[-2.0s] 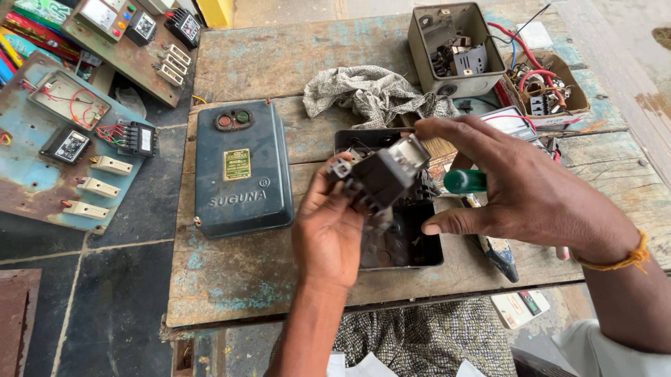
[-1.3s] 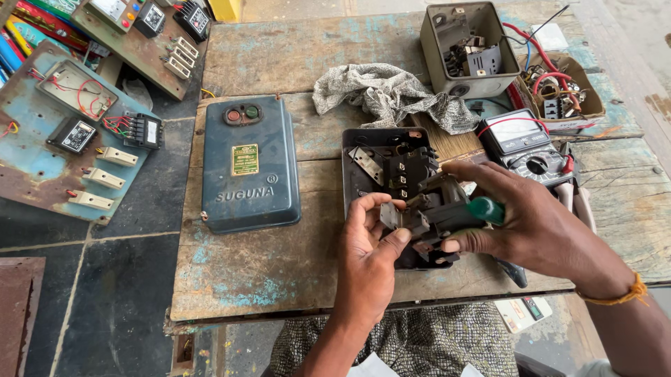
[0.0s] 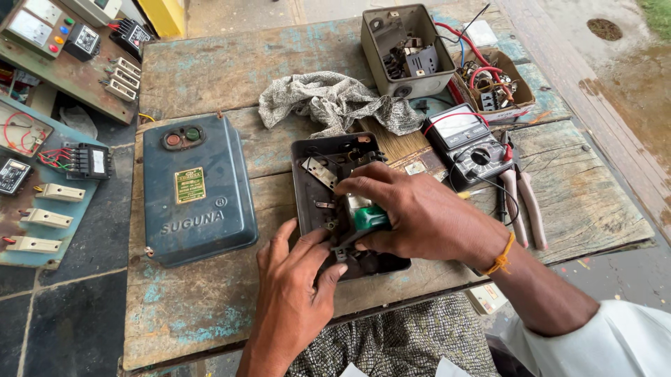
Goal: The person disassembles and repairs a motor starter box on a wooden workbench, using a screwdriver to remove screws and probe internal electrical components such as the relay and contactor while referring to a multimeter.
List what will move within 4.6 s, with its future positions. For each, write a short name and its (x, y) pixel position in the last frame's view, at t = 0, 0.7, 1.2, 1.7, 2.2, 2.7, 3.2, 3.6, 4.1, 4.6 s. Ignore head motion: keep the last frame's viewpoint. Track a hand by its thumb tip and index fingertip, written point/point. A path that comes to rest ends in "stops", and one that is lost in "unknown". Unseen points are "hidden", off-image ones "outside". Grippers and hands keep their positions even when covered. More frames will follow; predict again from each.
green-handled screwdriver with yellow shaft: (371, 220) (357, 235) (522, 202) (519, 205) (519, 196) (517, 192) (503, 186) (498, 183) (473, 202) (424, 224)
contactor assembly with metal core and coil: (349, 222) (336, 229) (347, 229) (344, 225) (347, 227) (350, 220) (349, 220) stops
left hand: (339, 269)/(332, 249) (356, 264)/(319, 219) (357, 254)/(337, 186) (358, 243)/(331, 193) (345, 250)/(332, 193) (341, 252)/(337, 193) (337, 257)/(340, 204) (344, 240)/(339, 182) (347, 227)/(332, 177) (345, 213)/(329, 169)
right hand: (361, 250)/(336, 190) (353, 255)/(328, 201) (549, 147)/(528, 173) (594, 151)/(542, 178) (619, 142)/(557, 172) (645, 149)/(557, 174) (595, 144)/(551, 161) (589, 133)/(543, 147) (436, 192)/(430, 192) (382, 241)/(381, 216)

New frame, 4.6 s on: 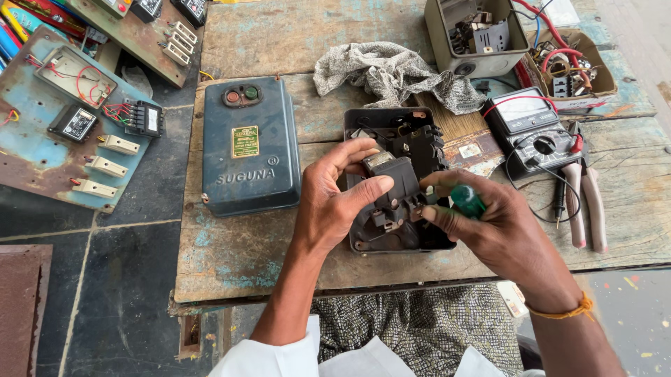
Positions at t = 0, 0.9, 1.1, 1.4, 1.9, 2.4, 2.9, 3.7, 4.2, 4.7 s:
green-handled screwdriver with yellow shaft: (470, 204) (435, 227) (439, 235) (460, 221) (451, 223) (430, 267) (445, 271) (440, 221) (482, 203) (474, 199)
contactor assembly with metal core and coil: (391, 188) (388, 181) (389, 179) (389, 180) (391, 183) (399, 188) (389, 185) (395, 178) (418, 180) (413, 198)
left hand: (389, 185)/(374, 141) (395, 177)/(371, 145) (391, 177)/(369, 147) (387, 179)/(370, 148) (391, 182)/(370, 148) (389, 189)/(370, 152) (379, 193)/(363, 154) (405, 180)/(361, 150) (385, 186)/(377, 157) (408, 225)/(413, 153)
right hand: (423, 217)/(423, 194) (403, 231)/(404, 198) (412, 230)/(413, 202) (422, 223)/(421, 205) (412, 223)/(426, 220) (411, 243)/(419, 226) (420, 246)/(424, 226) (394, 236)/(447, 165) (440, 225)/(457, 164) (439, 213)/(427, 173)

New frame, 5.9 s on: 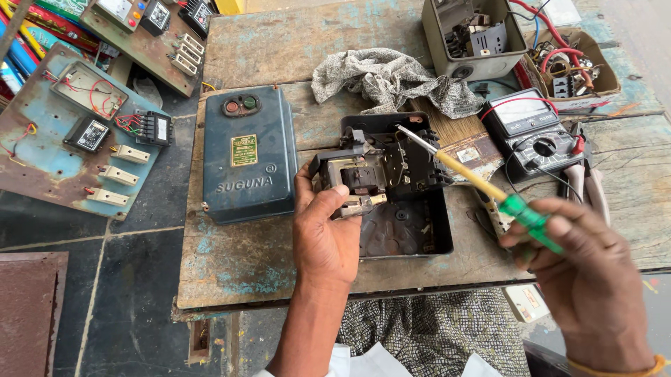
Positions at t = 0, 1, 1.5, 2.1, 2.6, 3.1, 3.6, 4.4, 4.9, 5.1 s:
green-handled screwdriver with yellow shaft: (501, 198) (508, 234) (534, 227) (568, 224) (562, 224) (573, 210) (444, 218) (477, 223) (538, 237) (545, 232)
contactor assembly with metal core and coil: (353, 180) (353, 170) (377, 193) (377, 205) (384, 213) (388, 203) (393, 202) (384, 190) (388, 200) (380, 202)
left hand: (342, 194)/(325, 156) (349, 197)/(326, 150) (365, 221)/(365, 174) (365, 229)/(378, 185) (367, 232)/(382, 187) (361, 217)/(395, 174) (360, 223)/(404, 184) (371, 196)/(375, 151) (378, 228)/(382, 165) (361, 222)/(375, 158)
right hand: (561, 221)/(536, 211) (540, 268)/(533, 240) (587, 260)/(589, 241) (650, 244)/(627, 242) (640, 244)/(620, 242) (573, 197)/(556, 184) (397, 262)/(422, 177) (419, 239)/(443, 165) (532, 213)/(520, 208) (620, 211)/(569, 221)

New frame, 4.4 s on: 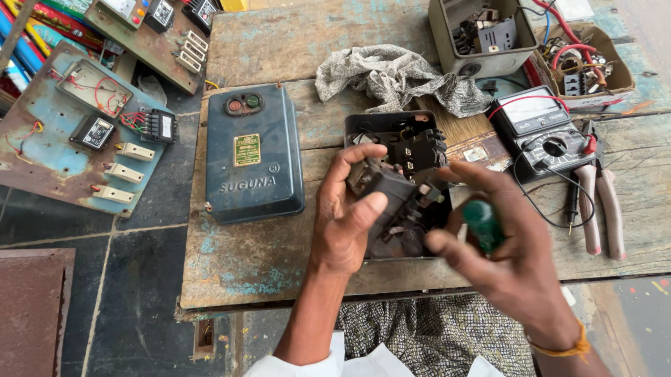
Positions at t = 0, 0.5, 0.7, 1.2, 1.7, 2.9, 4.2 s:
green-handled screwdriver with yellow shaft: (483, 228) (546, 243) (554, 237) (510, 202) (447, 154) (531, 181) (510, 228)
contactor assembly with metal core and coil: (388, 194) (392, 205) (384, 207) (342, 171) (315, 176) (344, 164) (365, 187)
black relay block with three terminals: (420, 154) (420, 154) (420, 154) (420, 154) (415, 158) (466, 174) (480, 221)
left hand: (375, 200)/(379, 153) (382, 234)/(387, 169) (365, 227)/(379, 161) (342, 196)/(329, 132) (326, 195)/(312, 130) (311, 172)/(329, 106) (313, 191)/(363, 129)
right hand: (424, 244)/(449, 168) (541, 218)/(528, 213) (633, 217)/(579, 225) (488, 171)/(479, 167) (427, 193)/(416, 115) (471, 213)/(493, 135) (477, 260)/(481, 183)

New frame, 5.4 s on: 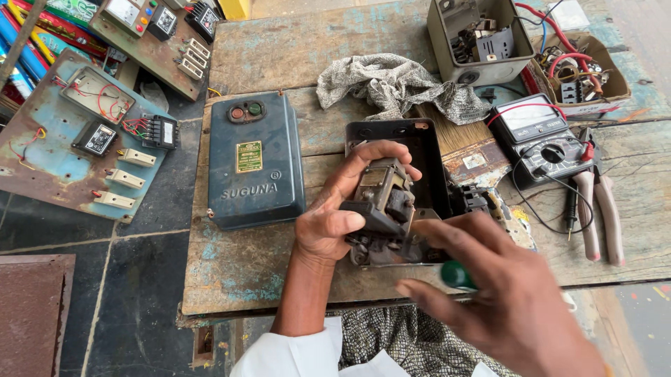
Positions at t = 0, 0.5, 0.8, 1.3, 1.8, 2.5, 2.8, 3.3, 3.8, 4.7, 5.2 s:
green-handled screwdriver with yellow shaft: (459, 276) (442, 274) (437, 275) (613, 205) (544, 142) (478, 115) (458, 112) (433, 111) (409, 127) (417, 122) (415, 128)
contactor assembly with metal core and coil: (383, 206) (383, 217) (378, 212) (392, 190) (413, 204) (392, 198) stops
left hand: (348, 222)/(399, 150) (361, 208)/(396, 186) (354, 199)/(382, 158) (377, 185)/(389, 153) (404, 211)/(401, 179) (387, 208)/(391, 178) stops
right hand: (414, 287)/(423, 229) (409, 269)/(412, 227) (408, 266)/(413, 227) outside/(651, 100) (611, 66)/(593, 42) (540, 34)/(523, 17) (526, 29)/(508, 17) (479, 47)/(464, 40) (467, 53)/(434, 58) (480, 8)/(450, 113) (488, 18)/(440, 115)

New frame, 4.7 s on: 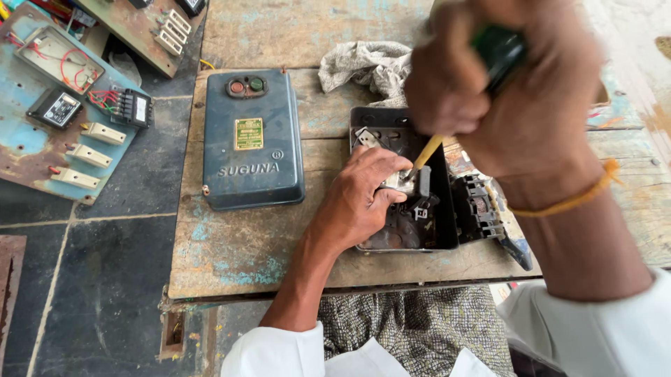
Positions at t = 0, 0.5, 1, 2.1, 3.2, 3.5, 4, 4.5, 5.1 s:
green-handled screwdriver with yellow shaft: (467, 99) (472, 102) (480, 95) (452, 99) (464, 110) (453, 109) (442, 107) (503, 91) (515, 120)
left hand: (399, 196)/(406, 165) (398, 195)/(405, 164) (397, 191)/(410, 162) (447, 149)/(422, 150) (435, 155)/(421, 149) (433, 152)/(427, 145) (428, 157)/(427, 148) (402, 181)/(410, 168) (407, 182)/(407, 172)
right hand: outside/(501, 93) outside/(494, 93) outside/(503, 74) (487, 49)/(448, 67) (419, 143)/(426, 117) (425, 142)/(425, 115) (427, 135)/(423, 120) (495, 111)/(486, 99) (514, 140)/(509, 141)

